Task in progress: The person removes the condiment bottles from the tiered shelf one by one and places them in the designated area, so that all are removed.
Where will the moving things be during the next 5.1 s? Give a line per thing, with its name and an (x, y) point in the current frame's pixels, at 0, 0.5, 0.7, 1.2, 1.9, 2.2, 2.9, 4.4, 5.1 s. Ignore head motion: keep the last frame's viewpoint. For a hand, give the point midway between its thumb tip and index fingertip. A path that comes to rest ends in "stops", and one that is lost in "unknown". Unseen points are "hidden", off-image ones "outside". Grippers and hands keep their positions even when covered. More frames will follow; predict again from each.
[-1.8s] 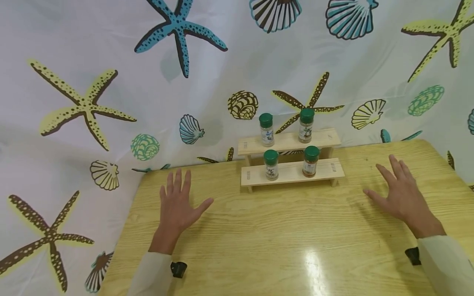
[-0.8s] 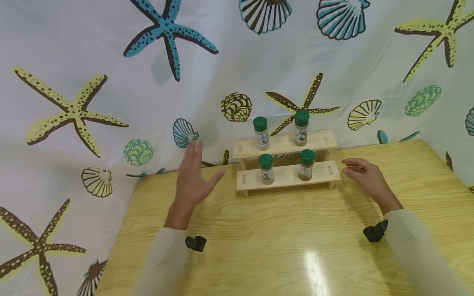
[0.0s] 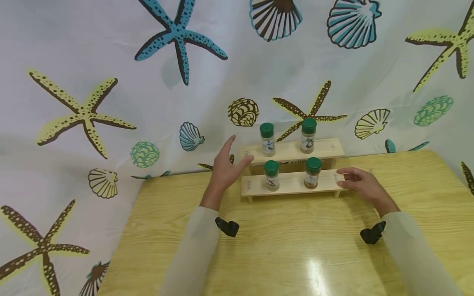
green-capped bottle of white seasoning with blue label: (267, 139) (267, 139) (268, 140) (267, 140) (263, 137) (254, 137) (228, 161) (218, 219) (219, 219)
left hand: (231, 145) (251, 137) (254, 136) (255, 137) (251, 134) (243, 134) (220, 156) (210, 208) (210, 204)

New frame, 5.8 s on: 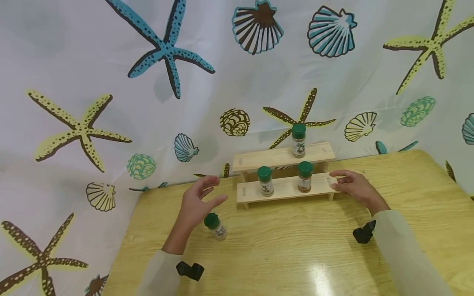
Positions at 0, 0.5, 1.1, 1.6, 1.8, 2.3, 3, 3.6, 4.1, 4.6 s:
green-capped spice bottle with black-marked label: (298, 141) (298, 141) (298, 141) (298, 141) (299, 141) (298, 141) (296, 140) (277, 135) (240, 151) (203, 174)
left hand: (212, 183) (235, 155) (263, 137) (275, 134) (282, 133) (283, 136) (280, 136) (262, 134) (229, 149) (195, 171)

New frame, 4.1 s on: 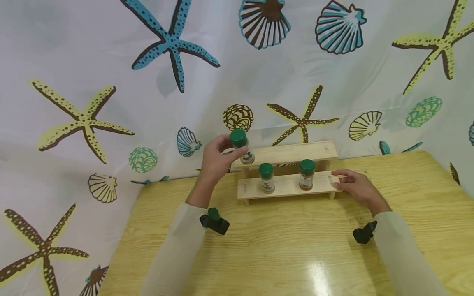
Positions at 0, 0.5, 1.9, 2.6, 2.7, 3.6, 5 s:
green-capped spice bottle with black-marked label: (242, 146) (205, 169) (193, 223) stops
left hand: (231, 144) (196, 165) (185, 215) (187, 217) (187, 217) (181, 190) (246, 168)

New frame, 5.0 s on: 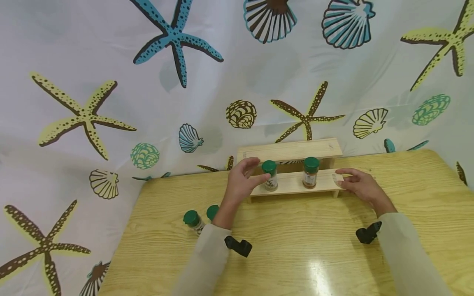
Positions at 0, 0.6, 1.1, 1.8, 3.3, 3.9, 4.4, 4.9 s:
green-capped bottle of beige spice: (270, 176) (270, 176) (270, 176) (258, 171) (216, 247) stops
left hand: (249, 165) (256, 169) (257, 170) (246, 167) (208, 232) (207, 232) (205, 231) (198, 223)

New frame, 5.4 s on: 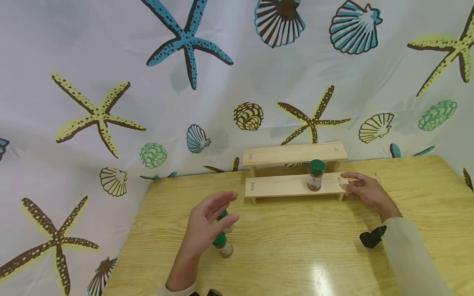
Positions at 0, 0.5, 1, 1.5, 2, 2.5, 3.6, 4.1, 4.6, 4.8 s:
green-capped bottle of reddish-brown spice: (315, 175) (315, 175) (315, 175) (316, 175) (317, 175) (316, 175) (303, 164) (264, 174) (217, 193) (204, 206)
left hand: (223, 198) (258, 182) (287, 167) (293, 166) (300, 171) (300, 170) (290, 163) (253, 172) (211, 190) (199, 200)

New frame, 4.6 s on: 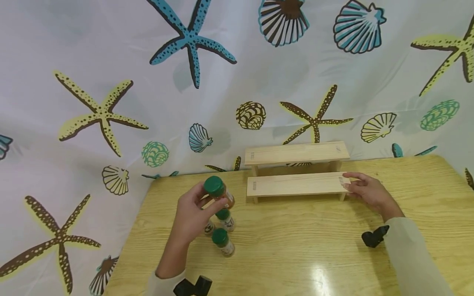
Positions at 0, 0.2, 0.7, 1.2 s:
green-capped bottle of reddish-brown spice: (219, 192) (207, 205) (195, 227) (201, 240)
left hand: (213, 189) (202, 199) (191, 218) (196, 228)

